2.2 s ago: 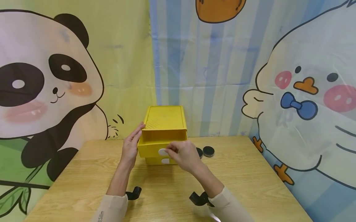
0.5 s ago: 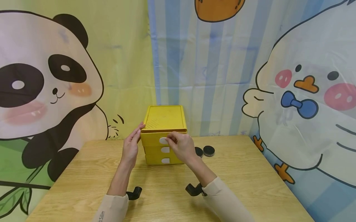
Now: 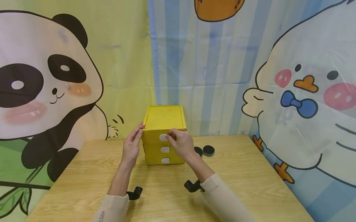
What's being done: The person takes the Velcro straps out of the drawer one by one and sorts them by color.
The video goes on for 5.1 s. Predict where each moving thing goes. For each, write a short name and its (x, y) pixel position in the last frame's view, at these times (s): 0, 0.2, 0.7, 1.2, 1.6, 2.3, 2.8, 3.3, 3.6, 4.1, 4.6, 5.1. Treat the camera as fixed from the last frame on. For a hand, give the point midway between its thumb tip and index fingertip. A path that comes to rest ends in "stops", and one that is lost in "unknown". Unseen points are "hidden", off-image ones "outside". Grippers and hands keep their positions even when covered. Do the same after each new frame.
yellow middle drawer with white handle: (164, 149) (164, 149) (164, 149) (164, 149) (165, 149) (164, 150) (164, 155) (163, 158) (163, 160) (163, 161) (163, 166) (163, 172)
right hand: (164, 137) (164, 136) (164, 136) (165, 143) (164, 147) (165, 151) (165, 156) (165, 162) (165, 163) (165, 164) (167, 171) (168, 175)

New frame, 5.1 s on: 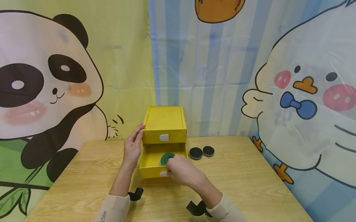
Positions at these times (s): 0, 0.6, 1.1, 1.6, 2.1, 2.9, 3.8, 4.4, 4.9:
small green Velcro roll: (170, 156) (170, 156) (170, 156) (172, 155) (171, 156) (171, 157) (177, 149) (190, 144) (195, 145)
right hand: (168, 175) (159, 161) (165, 154) (167, 159) (166, 165) (167, 163) (172, 154) (185, 149) (190, 149)

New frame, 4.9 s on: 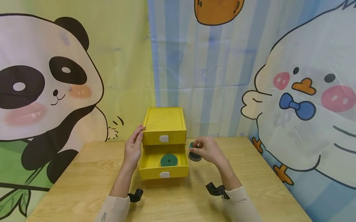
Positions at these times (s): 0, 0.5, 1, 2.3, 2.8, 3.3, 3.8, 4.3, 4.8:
small green Velcro roll: (194, 146) (201, 148) (207, 151) (211, 159) stops
right hand: (190, 150) (197, 152) (206, 155) (209, 162) (210, 162) (209, 160) (201, 146) (194, 145) (184, 147)

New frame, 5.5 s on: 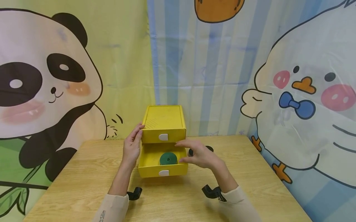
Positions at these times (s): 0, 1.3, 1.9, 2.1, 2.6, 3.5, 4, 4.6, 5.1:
large green Velcro roll: (169, 159) (169, 159) (168, 159) (168, 159) (167, 158) (167, 158) (166, 154) (166, 153) (172, 148)
right hand: (176, 155) (171, 162) (172, 164) (172, 163) (171, 164) (167, 162) (165, 159) (168, 158) (172, 154)

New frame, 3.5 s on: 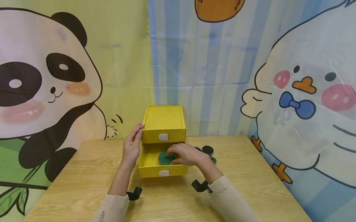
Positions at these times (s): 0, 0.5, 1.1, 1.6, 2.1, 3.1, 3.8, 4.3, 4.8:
large green Velcro roll: (167, 158) (166, 154) (166, 154) (171, 148) (176, 146) (186, 142) (192, 142) (194, 142) (196, 146)
right hand: (167, 162) (165, 160) (168, 159) (172, 154) (176, 153) (185, 147) (191, 146) (193, 147) (195, 151)

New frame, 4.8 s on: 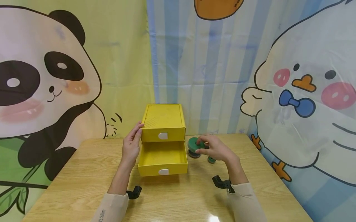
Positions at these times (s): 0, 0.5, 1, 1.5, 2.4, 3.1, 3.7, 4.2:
large green Velcro roll: (196, 145) (198, 151) (199, 159) stops
right hand: (195, 150) (197, 158) (199, 163) (199, 167) (197, 161) (194, 142) (187, 143) (180, 147)

